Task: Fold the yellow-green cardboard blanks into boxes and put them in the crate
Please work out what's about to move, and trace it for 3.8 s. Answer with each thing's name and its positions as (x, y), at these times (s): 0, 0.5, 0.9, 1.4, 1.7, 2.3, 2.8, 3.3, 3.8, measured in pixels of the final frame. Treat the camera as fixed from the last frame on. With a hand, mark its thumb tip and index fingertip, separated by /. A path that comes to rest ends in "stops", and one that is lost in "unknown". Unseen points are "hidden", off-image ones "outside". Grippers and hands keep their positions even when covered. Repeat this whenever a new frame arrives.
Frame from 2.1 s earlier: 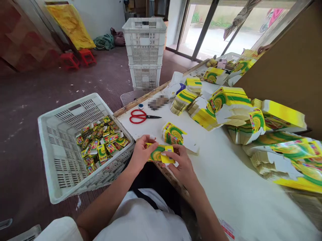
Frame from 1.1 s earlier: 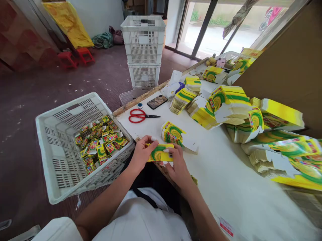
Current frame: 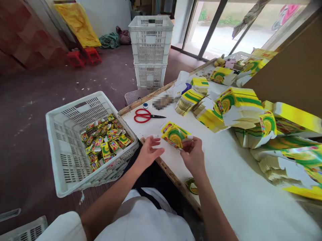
yellow-green cardboard box: (175, 135) (164, 146) (170, 149) (174, 156) (173, 152) (173, 156) (169, 152) stops
left hand: (164, 148)/(157, 140) (159, 137)/(163, 138) (163, 141)/(158, 134) (178, 171)/(173, 147) (173, 166)/(172, 142) (170, 168)/(174, 149) (169, 162)/(168, 146) (172, 162)/(169, 145) (171, 164)/(170, 146)
right hand: (180, 149)/(185, 139) (164, 157)/(168, 148) (181, 154)/(172, 151) (185, 150)/(195, 137) (175, 153)/(165, 147) (176, 152)/(169, 143) (177, 157)/(180, 139) (177, 158)/(172, 143) (182, 158)/(172, 152)

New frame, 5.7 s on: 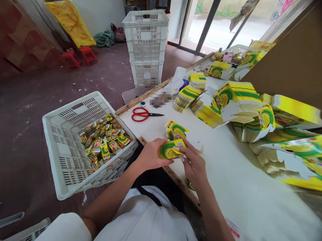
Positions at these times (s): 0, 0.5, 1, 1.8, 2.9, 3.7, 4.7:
left hand: (173, 163)/(171, 143) (170, 163)/(169, 145) (167, 145)/(159, 139) (164, 143)/(157, 141) (168, 148)/(159, 139) (167, 147)/(155, 141) (166, 146)/(155, 142)
right hand: (182, 153)/(175, 147) (182, 157)/(171, 151) (182, 154)/(173, 148) (181, 155)/(173, 151) (180, 157)/(172, 150) (178, 156)/(171, 152) (176, 156)/(174, 151)

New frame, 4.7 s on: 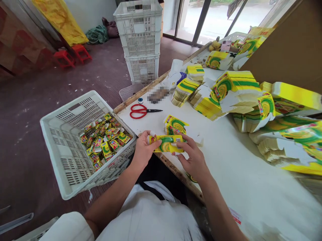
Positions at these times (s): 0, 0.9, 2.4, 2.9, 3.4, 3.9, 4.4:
yellow-green cardboard box: (166, 143) (169, 146) (168, 145) (120, 141) stops
yellow-green cardboard box: (176, 125) (176, 125) (176, 125) (176, 127) (156, 137) (160, 142) (165, 143)
left hand: (166, 141)/(154, 138) (168, 143)/(159, 137) (168, 154)/(167, 139) (143, 140)/(133, 127) (163, 141)/(159, 137) unknown
right hand: (176, 151)/(173, 146) (170, 153)/(179, 135) (175, 148)/(168, 136) (183, 134)/(182, 127) (167, 149)/(172, 139) (160, 154)/(166, 144) (166, 150)/(165, 151)

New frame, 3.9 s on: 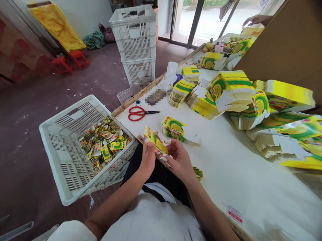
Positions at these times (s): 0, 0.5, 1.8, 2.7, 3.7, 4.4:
yellow-green cardboard box: (156, 143) (162, 144) (170, 143) (172, 152) (170, 148) (168, 146)
right hand: (158, 155)/(164, 144) (164, 151)/(163, 152) (180, 143)/(169, 145) (173, 148)/(171, 139) (176, 152)/(169, 137) (173, 154)/(165, 142)

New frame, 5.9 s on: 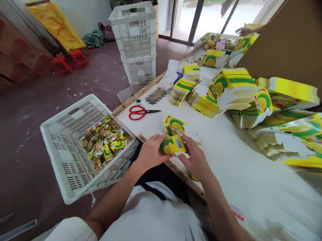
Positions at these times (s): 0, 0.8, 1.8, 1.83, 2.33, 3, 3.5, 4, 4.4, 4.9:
yellow-green cardboard box: (175, 125) (175, 125) (175, 125) (175, 125) (175, 125) (174, 125) (153, 137) (163, 141) (163, 143) (165, 137)
left hand: (172, 154)/(168, 139) (169, 158)/(170, 141) (171, 156)/(169, 139) (171, 156)/(170, 139) (167, 154)/(166, 139) (151, 144)/(144, 134) (147, 129)/(155, 131) unknown
right hand: (178, 152)/(177, 134) (181, 154)/(172, 151) (178, 152)/(173, 145) (178, 152)/(174, 143) (171, 151)/(175, 131) (181, 135)/(182, 124) (153, 156)/(160, 142) (168, 146)/(165, 140) (169, 146)/(164, 145) (174, 144)/(169, 137)

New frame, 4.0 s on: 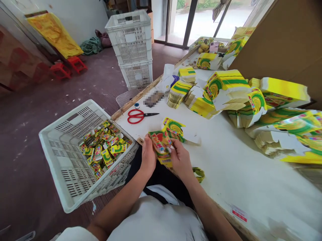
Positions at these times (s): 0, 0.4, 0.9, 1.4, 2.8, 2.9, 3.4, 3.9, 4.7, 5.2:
yellow-green cardboard box: (162, 144) (162, 146) (164, 140) (164, 137) (168, 149) (168, 149) (169, 147) (169, 147) (171, 149) (172, 150)
right hand: (167, 149)/(164, 143) (168, 149)/(163, 148) (173, 146)/(168, 140) (181, 143)/(170, 139) (175, 142)/(172, 140) (176, 141)/(172, 139) (186, 139)/(170, 137) (183, 143)/(171, 138) (178, 140)/(175, 138) (178, 141)/(178, 141)

